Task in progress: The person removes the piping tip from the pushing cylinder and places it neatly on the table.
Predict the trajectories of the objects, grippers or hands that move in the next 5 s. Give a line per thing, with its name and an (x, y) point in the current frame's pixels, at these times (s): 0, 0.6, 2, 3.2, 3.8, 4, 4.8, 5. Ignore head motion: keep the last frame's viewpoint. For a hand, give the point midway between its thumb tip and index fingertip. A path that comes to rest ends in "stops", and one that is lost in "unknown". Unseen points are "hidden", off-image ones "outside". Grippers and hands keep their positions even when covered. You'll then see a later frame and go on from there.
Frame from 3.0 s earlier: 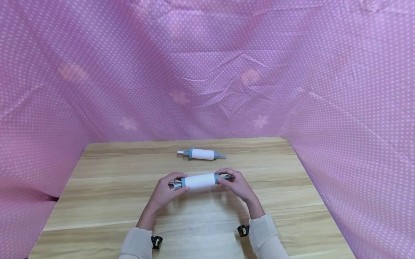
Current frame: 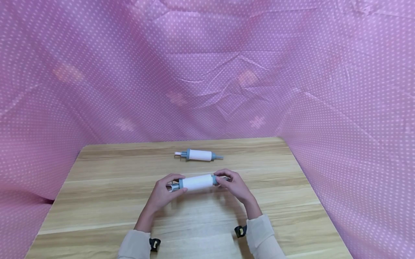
white piping cylinder with blue plunger cap: (196, 182) (217, 198) (194, 197) (187, 197) (180, 192) (181, 193) (182, 204) (182, 204)
left hand: (183, 183) (186, 186) (170, 187) (165, 187) (165, 184) (164, 184) (167, 176) (172, 175)

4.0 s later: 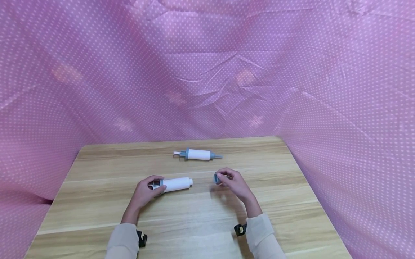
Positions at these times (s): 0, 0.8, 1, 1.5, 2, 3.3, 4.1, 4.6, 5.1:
white piping cylinder with blue plunger cap: (174, 184) (170, 192) stops
narrow blue piping tip: hidden hidden hidden (219, 173) (214, 172) (208, 177) stops
blue screw-on collar ring: (217, 178) (215, 177) (215, 176) (210, 173) (206, 173) (202, 175) stops
left hand: (162, 181) (165, 173) (170, 172) (180, 172) (190, 172) (197, 175) stops
right hand: (214, 174) (212, 172) (211, 172) (207, 170) (203, 169) (204, 176) (209, 176) stops

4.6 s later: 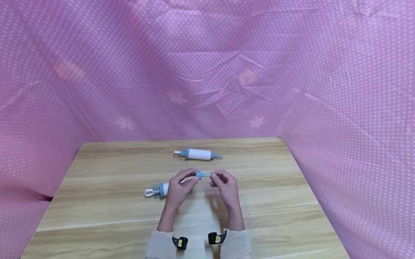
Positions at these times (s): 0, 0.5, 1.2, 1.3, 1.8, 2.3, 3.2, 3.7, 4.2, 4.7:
blue screw-on collar ring: (199, 175) (201, 176) (202, 176) (203, 176) (203, 175) (205, 177) (205, 177) (205, 175) (211, 175) (221, 175)
left hand: (195, 173) (196, 174) (198, 175) (198, 175) (199, 175) (200, 176) (201, 177) (200, 176) (201, 177) (208, 176)
right hand: (209, 174) (210, 173) (209, 174) (209, 174) (208, 174) (207, 174) (204, 176) (203, 175) (209, 174) (219, 175)

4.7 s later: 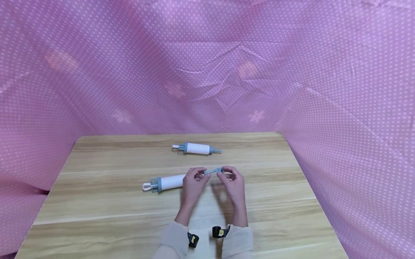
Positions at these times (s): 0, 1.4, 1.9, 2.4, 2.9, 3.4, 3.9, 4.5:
narrow blue piping tip: (209, 171) (214, 176) (213, 177) stops
blue screw-on collar ring: (220, 170) (229, 176) stops
right hand: (217, 170) (226, 175) stops

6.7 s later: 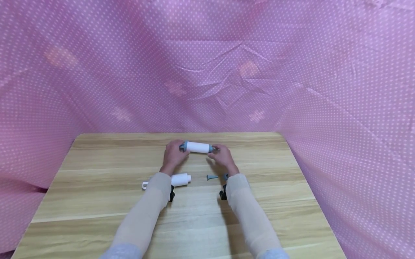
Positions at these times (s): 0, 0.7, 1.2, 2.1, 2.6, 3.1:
white piping cylinder with blue plunger cap and tip: (196, 147) (196, 149) (194, 148) (194, 155) (193, 157) (192, 158)
left hand: (184, 147) (184, 148) (180, 146) (178, 153) stops

